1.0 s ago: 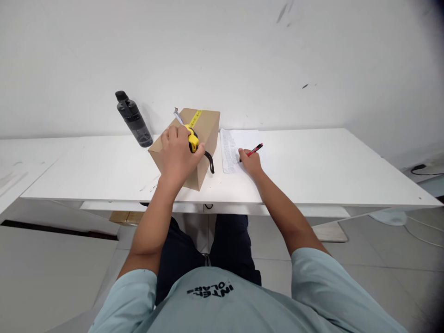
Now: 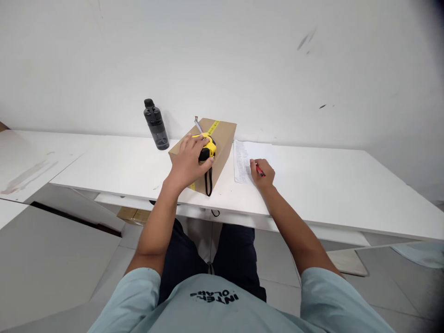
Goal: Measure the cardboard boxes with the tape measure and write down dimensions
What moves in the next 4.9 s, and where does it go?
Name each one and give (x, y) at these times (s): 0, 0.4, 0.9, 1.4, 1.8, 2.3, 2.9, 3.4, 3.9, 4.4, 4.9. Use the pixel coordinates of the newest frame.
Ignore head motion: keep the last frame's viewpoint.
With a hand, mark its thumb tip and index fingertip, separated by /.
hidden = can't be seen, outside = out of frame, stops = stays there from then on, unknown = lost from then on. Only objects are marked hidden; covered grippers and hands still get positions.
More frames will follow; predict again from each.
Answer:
yellow and black tape measure: (206, 147) (207, 147) (208, 149) (197, 152) (191, 164) (193, 166) (240, 171) (256, 159) (232, 153) (233, 155) (240, 157)
cardboard box with yellow tape: (208, 154) (208, 154) (208, 154) (204, 149) (198, 150) (193, 161) (193, 161) (201, 156) stops
left hand: (209, 160)/(209, 143) (209, 160)/(209, 143) (202, 161)/(209, 144) (199, 169)/(202, 157) (201, 180)/(185, 152) (205, 180)/(178, 146) (203, 203)/(189, 150) (184, 153)/(173, 144) (185, 155)/(173, 146) (185, 155)/(176, 149) (187, 155)/(178, 148)
right hand: (252, 162)/(253, 168) (268, 168)/(262, 165) (240, 170)/(241, 160) (212, 182)/(197, 160) (210, 188)/(193, 168) (205, 192)/(198, 173) (228, 191)/(262, 160) (270, 164)/(275, 150) (241, 158)/(247, 143) (242, 161)/(249, 144) (250, 164)/(258, 147)

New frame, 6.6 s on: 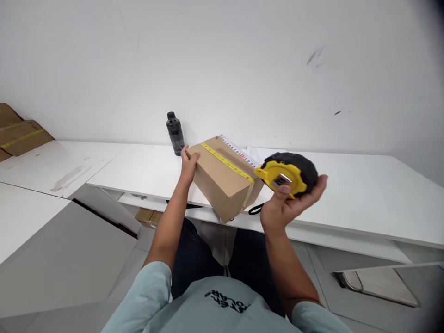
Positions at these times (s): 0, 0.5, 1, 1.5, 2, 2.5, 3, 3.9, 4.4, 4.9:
yellow and black tape measure: (288, 175) (250, 155) (231, 147) (246, 157) (304, 179) (289, 168) (282, 167) (283, 159) (279, 165) (286, 167)
cardboard box with yellow tape: (225, 176) (228, 182) (232, 183) (227, 182) (235, 178) (232, 178) (232, 178) (234, 176) stops
right hand: (280, 188)/(320, 173) (242, 161)/(264, 137) (229, 147)/(239, 126) (242, 164)/(258, 138) (302, 190)/(339, 168) (286, 177)/(318, 156) (278, 178)/(308, 155) (284, 170)/(310, 146) (279, 178)/(305, 154) (285, 179)/(312, 156)

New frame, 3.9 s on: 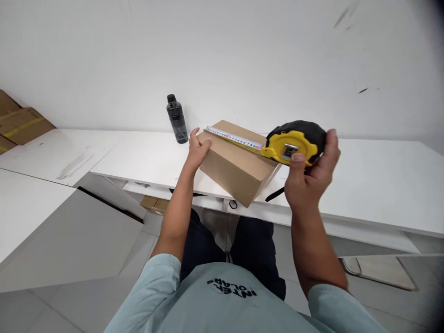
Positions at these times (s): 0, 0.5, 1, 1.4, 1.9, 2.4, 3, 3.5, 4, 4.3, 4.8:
yellow and black tape measure: (295, 144) (289, 152) (295, 154) (314, 160) (312, 160) (315, 164) (315, 164) (315, 165) (314, 166) (311, 171) (275, 148)
cardboard box with yellow tape: (235, 163) (236, 161) (236, 161) (240, 160) (240, 157) (240, 157) (239, 158) (238, 159) (238, 158) (233, 157) (206, 156)
right hand: (294, 158)/(328, 129) (289, 165)/(320, 139) (295, 167)/(328, 141) (313, 176)/(354, 150) (312, 177)/(351, 149) (312, 181)/(354, 157) (311, 184)/(355, 160) (310, 183)/(354, 160) (311, 184)/(357, 163) (313, 185)/(350, 167) (293, 146)/(297, 134)

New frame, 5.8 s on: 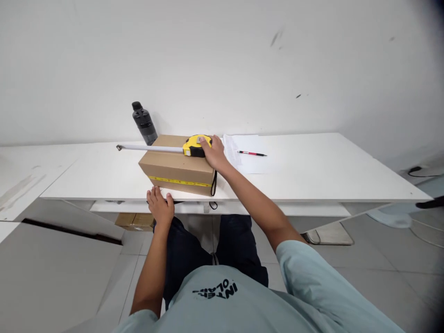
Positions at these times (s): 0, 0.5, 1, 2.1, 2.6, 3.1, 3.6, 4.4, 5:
yellow and black tape measure: (198, 146) (183, 151) stops
red and black pen: (252, 154) (252, 154) (251, 151) (244, 163) (236, 163) stops
white paper sheet with writing: (243, 154) (243, 154) (242, 157) (225, 160) stops
left hand: (168, 194)/(157, 186) (166, 194)/(149, 189) (180, 218)/(166, 216) (176, 216)/(167, 215) stops
right hand: (200, 135)/(204, 136) (206, 143)/(219, 134) (264, 148)/(264, 147) (228, 151)/(226, 158) (221, 162)/(227, 169) (223, 162)/(228, 168) (223, 162)/(230, 168) (224, 163)/(231, 168) (226, 163)/(235, 168)

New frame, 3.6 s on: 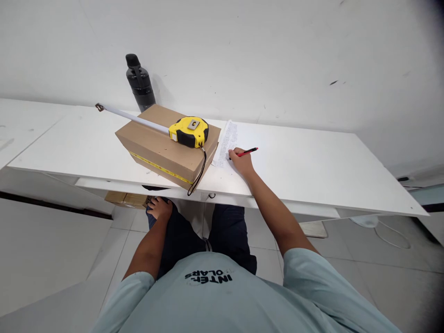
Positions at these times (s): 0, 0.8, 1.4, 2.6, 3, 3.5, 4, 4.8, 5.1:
red and black pen: (245, 153) (246, 152) (245, 152) (246, 151) (245, 152) (239, 158) (237, 145) stops
left hand: (168, 201)/(159, 199) (168, 201)/(158, 199) (168, 201)/(158, 199) (168, 201)/(159, 199) (168, 202)/(158, 200) (163, 202)/(150, 199) (165, 208)/(157, 200) (170, 229)/(167, 220) (171, 214)/(174, 206)
right hand: (228, 151)/(236, 158) (230, 151)/(237, 158) (232, 151)/(241, 158) (232, 150)/(239, 158) (231, 149)/(238, 159) (237, 149)/(237, 146) (239, 152)/(242, 146) (236, 154)/(236, 149) (234, 152)/(233, 148)

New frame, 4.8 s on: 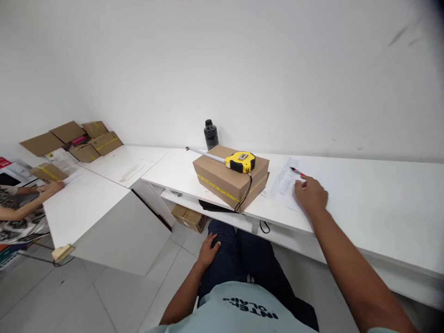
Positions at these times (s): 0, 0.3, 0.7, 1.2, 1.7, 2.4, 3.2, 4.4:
yellow and black tape measure: (240, 162) (240, 162) (240, 162) (240, 162) (237, 165) (231, 171) (267, 183) (271, 182)
cardboard box with yellow tape: (231, 178) (231, 178) (231, 178) (231, 178) (218, 178) (213, 179) (233, 178) (233, 175)
left hand: (219, 243)/(217, 235) (222, 223)/(225, 219) (234, 160)/(230, 156) (233, 163)/(230, 161) (231, 166)/(228, 165) (229, 170)/(230, 165) (211, 160)/(208, 160) (209, 159)/(209, 160)
right hand: (297, 182)/(299, 177) (294, 179)/(295, 176) (295, 179)/(298, 177) (286, 166)/(283, 164) unknown

